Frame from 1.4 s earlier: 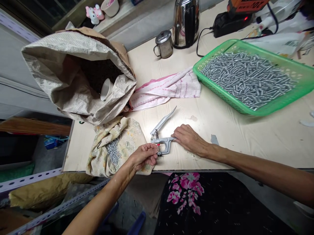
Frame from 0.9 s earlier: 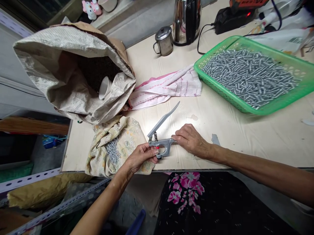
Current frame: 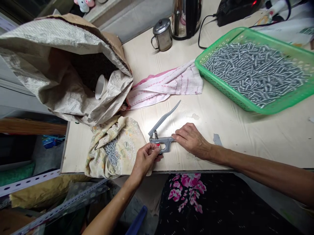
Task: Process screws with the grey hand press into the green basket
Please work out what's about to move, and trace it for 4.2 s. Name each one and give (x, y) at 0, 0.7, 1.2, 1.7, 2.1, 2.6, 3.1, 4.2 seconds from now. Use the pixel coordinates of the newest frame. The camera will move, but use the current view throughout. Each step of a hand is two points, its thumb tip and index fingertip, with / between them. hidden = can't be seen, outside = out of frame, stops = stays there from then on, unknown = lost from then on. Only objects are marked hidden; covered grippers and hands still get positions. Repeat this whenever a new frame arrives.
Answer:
left hand: (164, 148)/(158, 150) (152, 149)/(154, 149) (149, 152)/(154, 147) (155, 147)/(154, 148) (157, 147)/(157, 148) (157, 148)/(158, 149) (161, 148)/(159, 150) (165, 149)/(162, 152)
right hand: (176, 138)/(173, 139) (176, 136)/(175, 139) (176, 126)/(173, 123) (176, 136)/(178, 137) (172, 136)/(175, 137) (173, 139)/(173, 138) (173, 139)/(173, 137) (178, 140)/(169, 122)

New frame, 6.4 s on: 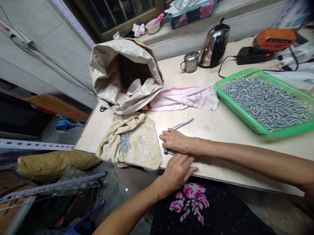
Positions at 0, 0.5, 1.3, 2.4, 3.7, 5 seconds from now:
left hand: (193, 167)/(192, 160) (139, 137)/(140, 138) (139, 137)/(141, 139) (171, 150)/(168, 153) (183, 148)/(186, 133) (199, 159)/(195, 145)
right hand: (167, 147)/(169, 149) (208, 112)/(196, 109) (183, 143)/(185, 145) (187, 141)/(189, 147) (191, 151)/(185, 131) (182, 125)/(182, 124)

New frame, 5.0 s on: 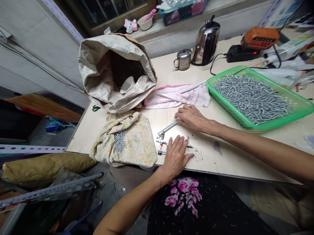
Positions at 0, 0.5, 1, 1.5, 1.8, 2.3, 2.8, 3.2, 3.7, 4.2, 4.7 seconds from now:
grey hand press: (167, 142) (166, 140) (166, 143) (167, 142) (166, 141) (167, 142) (167, 142) (167, 144) (168, 146) (169, 148) (169, 149)
small silver screw: hidden hidden hidden hidden (140, 134) (159, 148) (160, 148) (161, 150) (161, 154) (163, 157) (163, 158)
left hand: (192, 154)/(189, 141) (192, 157)/(191, 144) (128, 131)/(128, 131) (127, 129)/(129, 130) (139, 135)/(140, 135) (160, 148)/(159, 148) (161, 149)/(161, 151) (160, 151)/(160, 153) (163, 153)/(160, 159) (167, 156)/(162, 161) (166, 156)/(162, 161)
right hand: (176, 122)/(176, 121) (152, 148)/(152, 152) (206, 121)/(200, 116) (175, 143)/(177, 145) (175, 142)/(177, 146) (178, 139)/(178, 145) (178, 140)/(178, 145) (179, 141)/(178, 146) (178, 143)/(178, 148) (177, 154)/(174, 143) (179, 153)/(174, 136)

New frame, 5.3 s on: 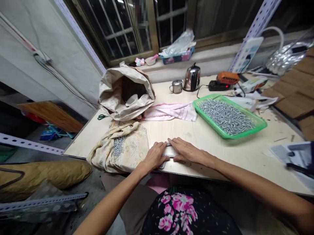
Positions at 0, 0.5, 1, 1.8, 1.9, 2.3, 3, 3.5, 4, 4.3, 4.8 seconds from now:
grey hand press: (167, 155) (172, 153) (172, 142) (162, 146) (163, 145) (160, 146) (162, 147) stops
small silver screw: hidden hidden hidden hidden hidden hidden hidden hidden hidden (146, 148) (157, 152)
left hand: (168, 158)/(169, 144) (171, 157)/(173, 143) (174, 143)/(173, 144) (188, 163)/(184, 150) (189, 178)/(189, 169) (127, 150)/(130, 149) (122, 151)/(123, 155) (132, 148)/(133, 151) (130, 151)/(131, 154) (146, 148)/(146, 150) (159, 151)/(156, 155)
right hand: (174, 158)/(168, 143) (178, 159)/(176, 148) (177, 143)/(177, 143) (164, 140)/(163, 142) (159, 153)/(160, 155) (151, 146)/(151, 149) (171, 147)/(171, 149) (169, 149)/(169, 150) (169, 148)/(171, 150) (170, 146)/(172, 150) (172, 145)/(173, 150)

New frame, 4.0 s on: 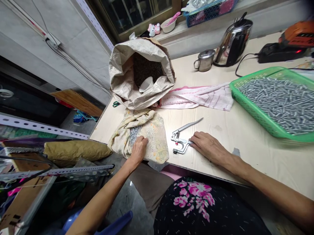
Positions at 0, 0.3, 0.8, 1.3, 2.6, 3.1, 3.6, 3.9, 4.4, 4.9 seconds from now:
grey hand press: (183, 141) (184, 141) (185, 141) (185, 142) hidden hidden (177, 140) (176, 144) stops
small silver screw: hidden (164, 141) (176, 146) (177, 149) hidden hidden hidden hidden hidden hidden
left hand: (146, 141)/(148, 144) (164, 142)/(163, 143) (179, 146)/(175, 149) (180, 147)/(176, 151) unknown

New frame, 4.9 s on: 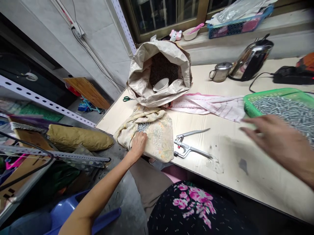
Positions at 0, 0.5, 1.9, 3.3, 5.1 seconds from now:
grey hand press: (186, 146) (187, 146) (188, 147) (199, 139) (191, 144)
left hand: (144, 138)/(145, 139) (148, 136)/(149, 138) (182, 153)/(177, 156) (202, 142)/(200, 140) (143, 137)/(144, 138)
right hand: (231, 134)/(229, 128) (198, 150)/(199, 153) (197, 155)/(194, 134) (207, 140)/(210, 143) (224, 138)/(220, 136)

